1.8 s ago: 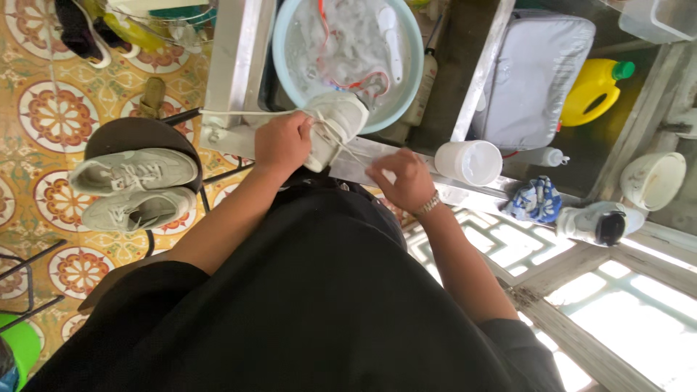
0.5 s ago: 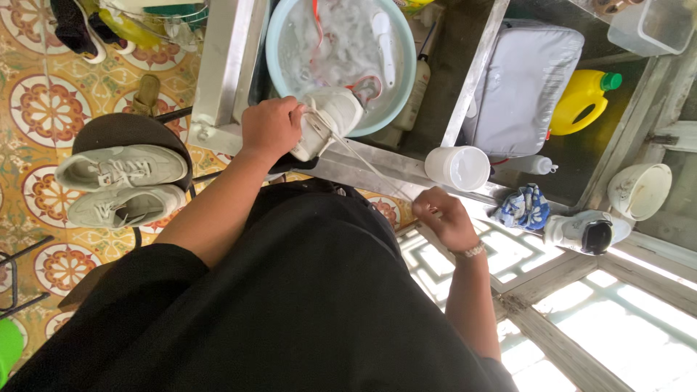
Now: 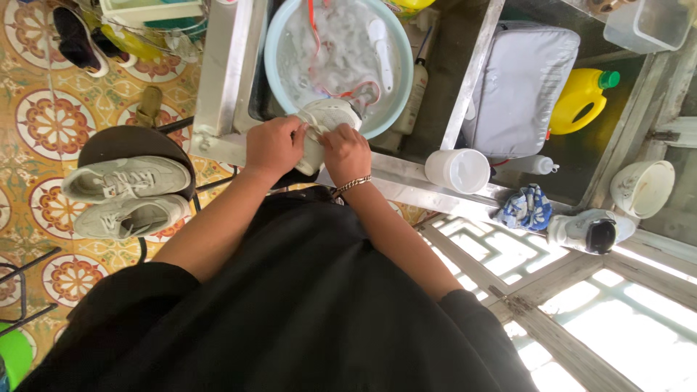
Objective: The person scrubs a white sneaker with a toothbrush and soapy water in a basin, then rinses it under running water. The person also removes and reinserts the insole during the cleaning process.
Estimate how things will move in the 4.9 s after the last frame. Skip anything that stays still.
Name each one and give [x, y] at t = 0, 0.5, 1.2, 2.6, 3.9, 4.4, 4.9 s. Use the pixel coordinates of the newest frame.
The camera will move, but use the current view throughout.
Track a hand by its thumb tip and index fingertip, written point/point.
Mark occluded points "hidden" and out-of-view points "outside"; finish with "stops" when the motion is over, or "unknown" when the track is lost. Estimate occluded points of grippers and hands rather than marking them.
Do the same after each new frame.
white mesh sneaker with black lining: [321, 128] [324, 143] [336, 138] [333, 142] [332, 135] [328, 131] [343, 149]
white shoelace: [317, 124] [323, 137] [358, 165] [326, 144] [340, 145] [327, 134] [344, 168]
left hand: [308, 125]/[296, 134] [310, 126]/[298, 133] [321, 126]/[311, 131] [323, 131]/[313, 132] [325, 134]/[319, 125] [322, 124]/[317, 123] [333, 167]/[336, 149]
right hand: [323, 139]/[327, 137] [330, 146]/[338, 162] [390, 193]/[401, 204] [330, 159]/[335, 166] [352, 148]/[357, 140] [335, 131]/[339, 129] [347, 158]/[359, 160]

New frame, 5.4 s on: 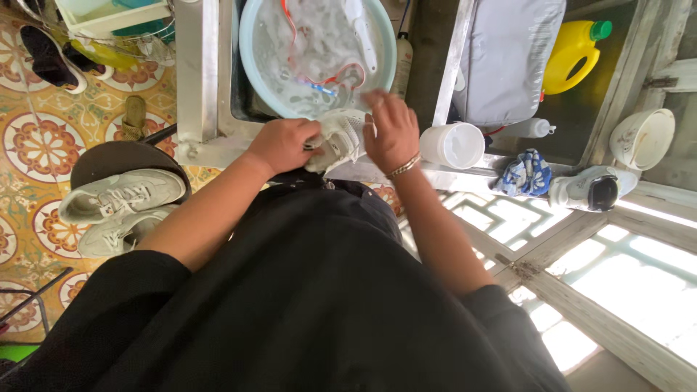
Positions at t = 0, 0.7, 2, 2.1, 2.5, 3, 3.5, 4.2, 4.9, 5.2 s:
white mesh sneaker with black lining: [333, 142] [298, 130] [256, 154] [251, 148] [200, 144] [308, 86] [345, 93] [360, 90] [479, 54] [409, 75]
white shoelace: [346, 147] [353, 106] [410, 94] [398, 92] [357, 101] [300, 111] [328, 111] [332, 120] [296, 111] [269, 139]
left hand: [321, 154]/[313, 137] [277, 148]/[273, 128] [222, 162]/[217, 145] [221, 157]/[215, 142] [197, 158]/[182, 147] [281, 137]/[260, 110] [321, 129]/[293, 127] [313, 152]/[281, 177] [139, 192]/[132, 217] [254, 153]/[229, 119]
right hand: [371, 119]/[369, 104] [436, 57]/[430, 86] outside/[542, 39] outside/[515, 47] [467, 62]/[479, 48] [307, 122]/[313, 88] [338, 116]/[365, 71] [358, 97]/[405, 63] [489, 38]/[524, 40] [406, 76]/[478, 39]

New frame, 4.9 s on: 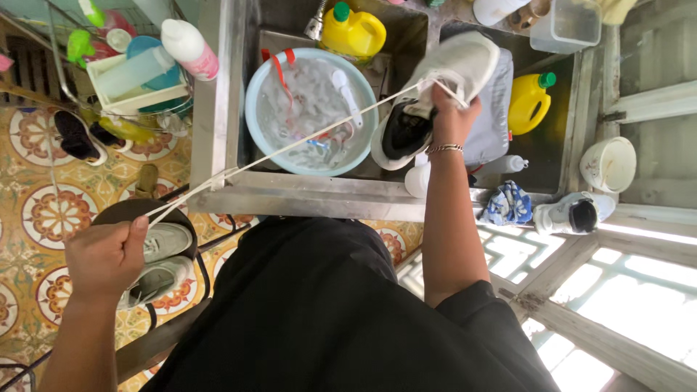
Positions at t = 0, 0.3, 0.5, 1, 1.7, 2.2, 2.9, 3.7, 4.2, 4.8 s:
white mesh sneaker with black lining: [433, 100] [375, 116] [348, 124] [357, 127] [378, 109] [323, 124] [316, 133] [285, 172] [282, 170] [279, 170]
white shoelace: [283, 150] [260, 172] [238, 179] [305, 149] [252, 164] [304, 129] [217, 184] [214, 176] [211, 175] [205, 174]
left hand: [142, 220]/[133, 244] [246, 184]/[225, 156] [318, 160]/[306, 143] [299, 152]/[289, 182] [153, 214]/[154, 241] [304, 147]/[293, 142] [290, 149]/[287, 164] [268, 158]/[266, 170] [263, 160]/[265, 173] [261, 160]/[260, 170]
right hand: [438, 87]/[468, 88] [372, 116]/[426, 86] [342, 128]/[395, 91] [357, 123]/[402, 107] [379, 95]/[399, 89] [319, 126]/[356, 93] [314, 137]/[338, 115] [277, 154]/[282, 148] [272, 159]/[272, 144] [269, 161]/[275, 151]

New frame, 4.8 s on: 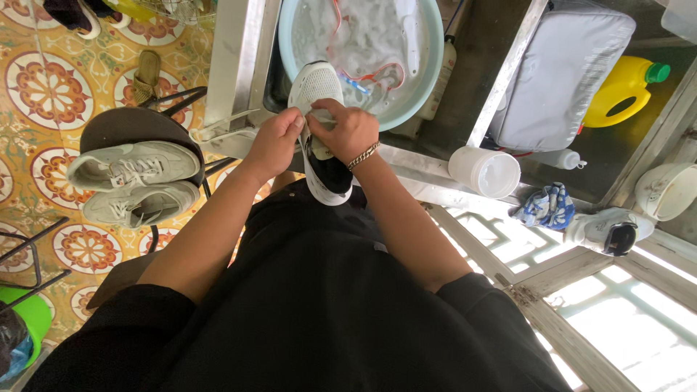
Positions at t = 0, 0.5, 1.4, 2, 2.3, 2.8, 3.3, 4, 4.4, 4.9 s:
white mesh sneaker with black lining: [320, 133] [319, 132] [382, 156] [372, 164] [380, 168] [377, 162] [383, 160] [385, 161] [386, 160] [376, 159]
white shoelace: [234, 125] [237, 127] [265, 147] [264, 151] [262, 153] [264, 142] [270, 139] [286, 135] [286, 135] [260, 136]
left hand: [301, 117]/[298, 128] [306, 119]/[299, 128] [386, 133]/[375, 132] [377, 122]/[363, 132] [368, 125]/[360, 132] [379, 123]/[362, 137] [399, 132]/[386, 129] [395, 129]/[386, 129] [391, 132]/[387, 128] [383, 145]/[390, 119]
right hand: [310, 119]/[319, 106] [313, 119]/[311, 109] [383, 139]/[389, 132] [380, 140]/[381, 139] [386, 144]/[390, 146] [393, 150]/[397, 143] [398, 147]/[404, 143] [399, 145]/[406, 145] [394, 149]/[402, 145] [392, 150]/[393, 145]

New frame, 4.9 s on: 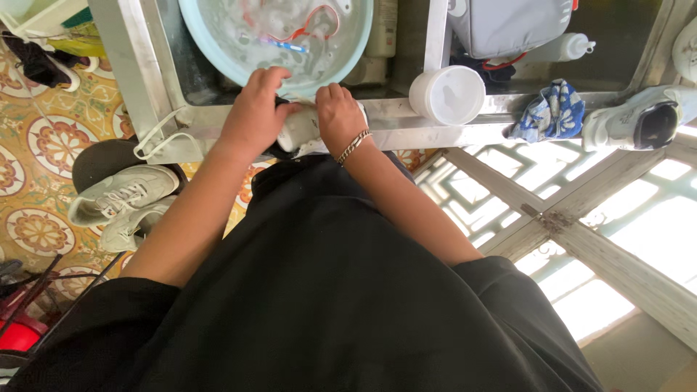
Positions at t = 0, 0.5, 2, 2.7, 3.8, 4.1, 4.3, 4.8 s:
white mesh sneaker with black lining: [302, 125] [301, 126] [281, 115] [278, 118] [282, 113] stops
white shoelace: [169, 138] [167, 139] [149, 145] [157, 132] [157, 131] [159, 131] [155, 133] [154, 133]
left hand: [297, 108]/[286, 76] [296, 103]/[281, 95] [271, 103]/[269, 97] [268, 96]/[263, 86] [262, 88]/[251, 112] [259, 94]/[247, 114] [267, 90]/[247, 111] [279, 106]/[279, 95]
right hand: [326, 109]/[323, 102] [333, 108]/[330, 92] [288, 101]/[291, 97] [286, 100]/[288, 97] [270, 106]/[270, 100] [266, 105]/[270, 101] [282, 103]/[282, 96] [294, 100]/[295, 97]

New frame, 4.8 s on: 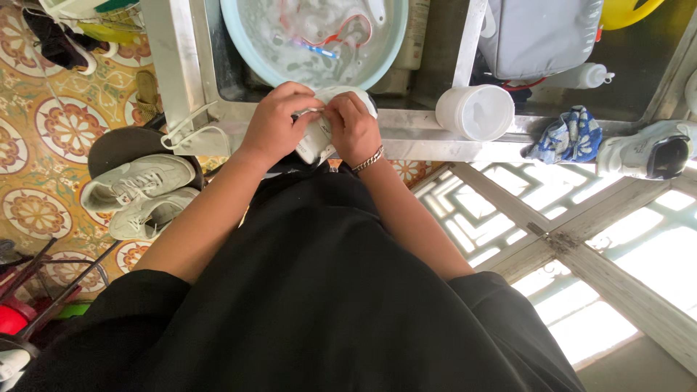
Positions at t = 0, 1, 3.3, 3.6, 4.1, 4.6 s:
white mesh sneaker with black lining: [320, 126] [374, 98] outside outside outside outside
white shoelace: [196, 131] [192, 168] outside outside outside [294, 378]
left hand: [316, 115]/[319, 105] [334, 79]/[333, 70] unknown
right hand: [329, 110]/[332, 108] [403, 115]/[377, 82] unknown

